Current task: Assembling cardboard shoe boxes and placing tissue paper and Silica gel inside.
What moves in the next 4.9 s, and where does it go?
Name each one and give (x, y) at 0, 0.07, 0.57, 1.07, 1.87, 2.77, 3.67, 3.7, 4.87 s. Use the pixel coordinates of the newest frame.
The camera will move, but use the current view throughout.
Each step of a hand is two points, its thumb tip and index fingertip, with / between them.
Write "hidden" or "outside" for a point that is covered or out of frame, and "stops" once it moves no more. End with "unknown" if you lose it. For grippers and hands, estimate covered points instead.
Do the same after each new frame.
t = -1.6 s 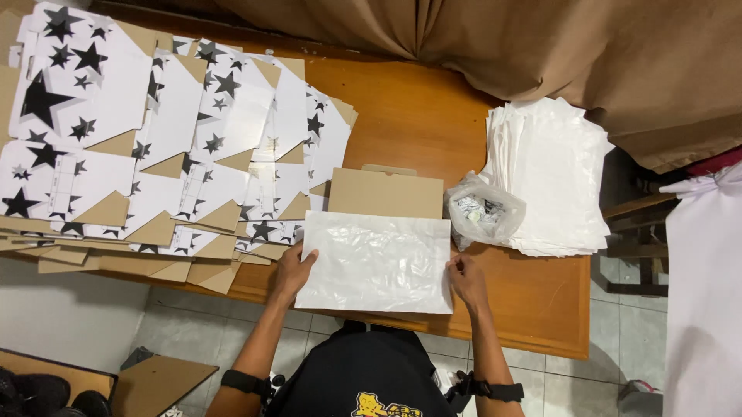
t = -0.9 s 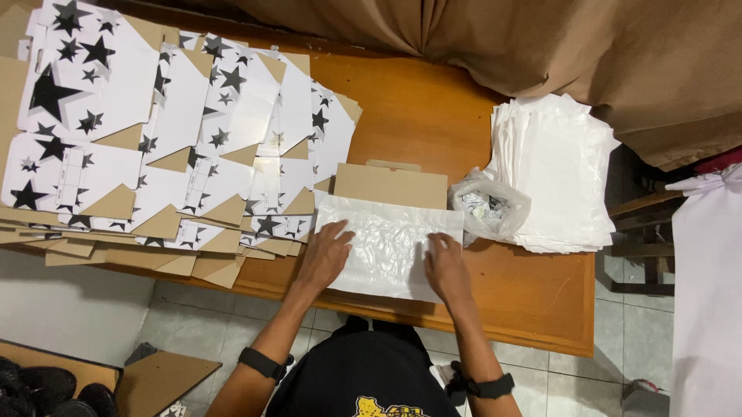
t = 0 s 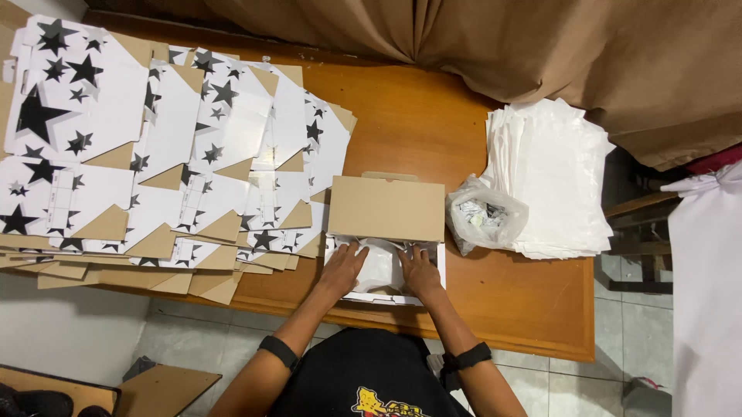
white tissue paper sheet: (380, 268) (381, 269) (383, 275) (383, 276) (405, 270) (379, 266) stops
left hand: (354, 282)/(365, 248) (357, 283)/(365, 249) (352, 280)/(364, 249) (348, 284)/(364, 252) (420, 247)/(420, 237) (474, 225)/(475, 203) (429, 244)/(426, 241) (423, 246)/(420, 244) (332, 237)/(320, 210)
right hand: (407, 270)/(400, 248) (407, 268)/(400, 250) (410, 284)/(403, 251) (411, 284)/(402, 252) (452, 265)/(452, 250) (492, 220)/(483, 207) (436, 243)/(439, 240) (429, 247)/(434, 243) (431, 251)/(465, 220)

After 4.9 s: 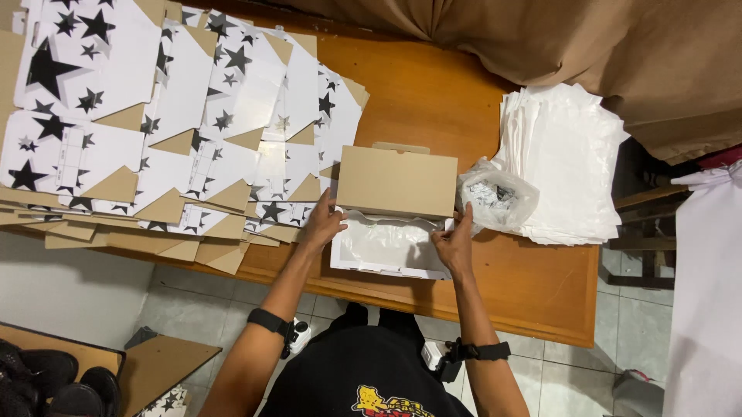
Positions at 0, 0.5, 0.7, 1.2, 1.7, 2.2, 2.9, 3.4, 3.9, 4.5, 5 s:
star-patterned cardboard shoe box: (394, 226) (392, 236) (390, 243) (387, 236) (391, 239) (391, 239) (392, 240) (392, 243) (393, 244) (395, 243) (398, 245)
left hand: (339, 215)/(327, 188) (321, 192)/(337, 199) (322, 199)/(329, 199) (337, 229)/(345, 216) (370, 272)/(384, 244) (372, 274)/(384, 246) (376, 269)/(386, 246) (376, 274)/(384, 252) (376, 282)/(385, 254) (380, 272)/(388, 260) (377, 277)/(390, 262)
right hand: (436, 232)/(472, 204) (457, 223)/(456, 214) (482, 227)/(462, 224) (403, 263)/(420, 230) (402, 274)/(402, 244) (404, 275)/(401, 250) (406, 275)/(405, 253) (404, 279)/(408, 255) (396, 288)/(397, 262) (392, 277)/(391, 271) (397, 276)/(398, 259)

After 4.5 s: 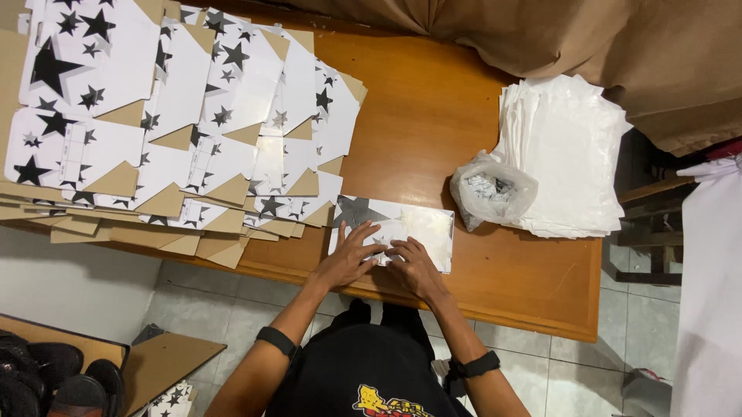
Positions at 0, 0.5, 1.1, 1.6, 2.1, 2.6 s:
star-patterned cardboard shoe box: (392, 234) (396, 236) (413, 239) (425, 237) (301, 262) outside
left hand: (378, 263)/(386, 250) (375, 268)/(388, 253) (386, 258)/(369, 250) (433, 296)/(390, 256) (364, 352)/(283, 360) outside
right hand: (390, 268)/(389, 262) (395, 267)/(396, 250) (435, 273)/(445, 253) (458, 297)/(469, 229) (390, 283)/(393, 222) (203, 320)/(165, 217)

